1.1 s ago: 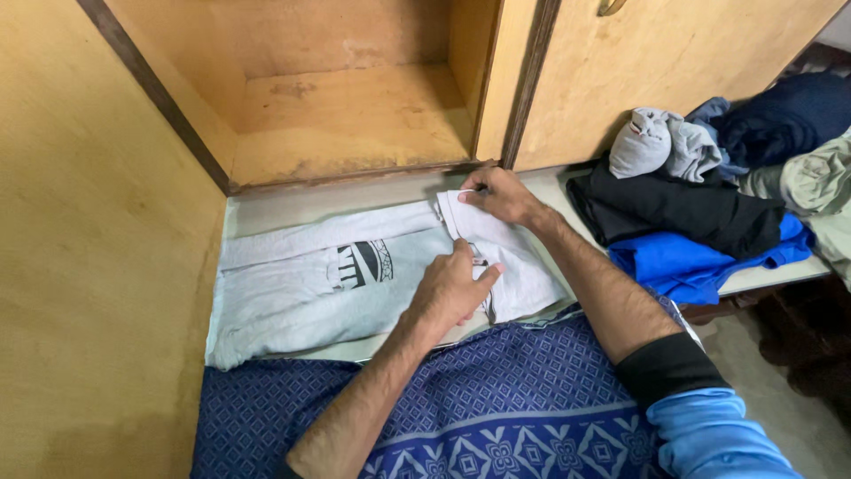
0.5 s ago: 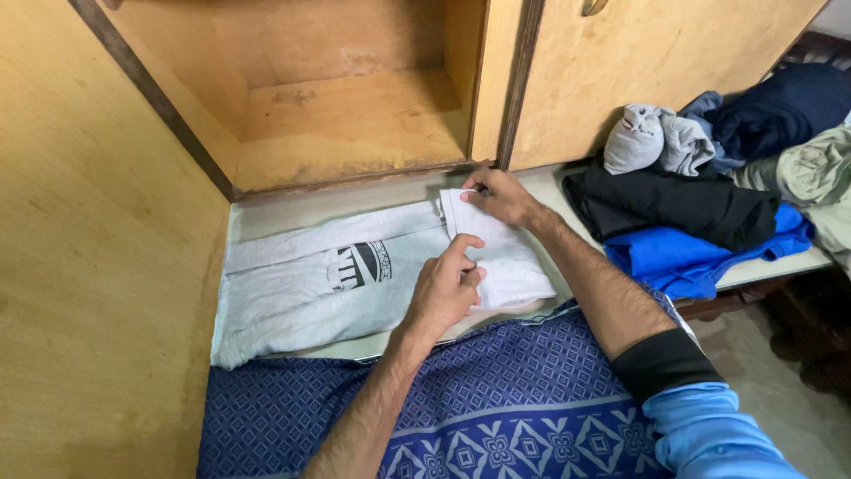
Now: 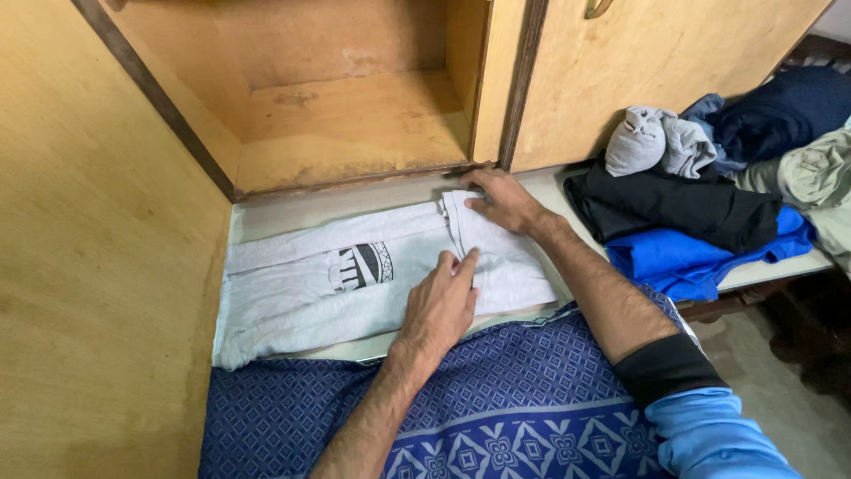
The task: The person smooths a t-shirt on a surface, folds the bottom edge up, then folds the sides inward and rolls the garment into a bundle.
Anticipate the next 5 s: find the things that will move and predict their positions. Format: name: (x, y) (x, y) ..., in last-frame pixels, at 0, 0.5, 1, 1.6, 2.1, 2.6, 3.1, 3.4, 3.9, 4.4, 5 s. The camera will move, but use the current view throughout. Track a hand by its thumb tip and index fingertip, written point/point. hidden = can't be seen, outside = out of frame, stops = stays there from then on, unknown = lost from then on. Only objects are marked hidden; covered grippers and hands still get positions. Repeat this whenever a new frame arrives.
white t-shirt with black logo: (388, 277) (387, 275) (383, 273) (428, 264) (401, 266) (400, 269) (399, 263) (399, 264) (417, 258) (411, 263) (415, 248)
left hand: (478, 294)/(476, 266) (507, 299)/(498, 269) (538, 292)/(529, 281) (543, 269)/(541, 259) (460, 298)/(457, 297) (458, 308)/(441, 287) (525, 277)/(492, 263) (520, 285)/(495, 267) (452, 253)/(449, 238) (424, 299)/(406, 273) (445, 284)/(430, 256)
right hand: (467, 204)/(463, 182) (492, 197)/(511, 181) (486, 201)/(503, 203) (532, 170)/(541, 152) (430, 209)/(429, 186) (451, 210)/(451, 199) (473, 217)/(486, 195) (481, 211)/(483, 207) (468, 175)/(466, 161) (433, 223)/(427, 223) (450, 229)/(458, 211)

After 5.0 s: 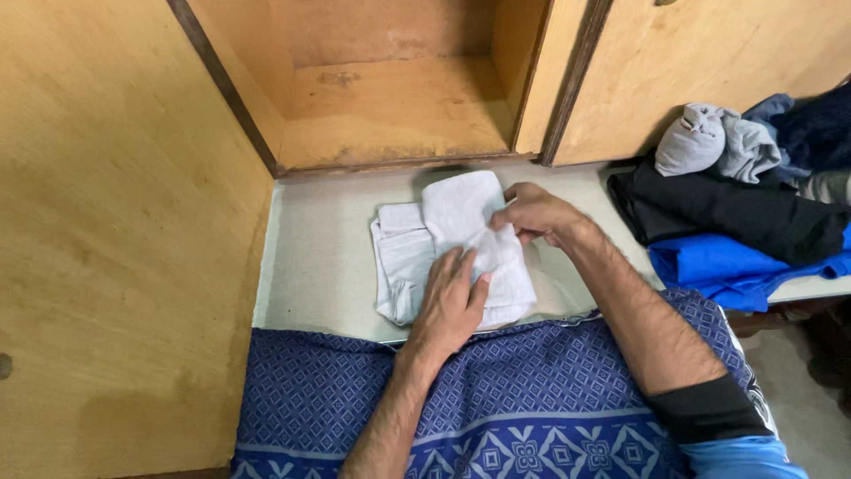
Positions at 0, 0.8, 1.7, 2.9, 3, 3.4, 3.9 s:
white t-shirt with black logo: (455, 239) (423, 250) (420, 251) (430, 246) (430, 245) (422, 246) (419, 248)
left hand: (485, 277)/(470, 248) (414, 262)/(407, 212) (601, 354)/(633, 355) (437, 261)/(402, 215) (437, 256)/(404, 211) (407, 236)/(386, 218) (401, 236)/(377, 216)
right hand: (491, 223)/(498, 205) (438, 243)/(435, 217) (433, 255)/(432, 225) (450, 234)/(447, 215) (447, 238)/(447, 216) (432, 250)/(425, 220) (438, 235)/(438, 219)

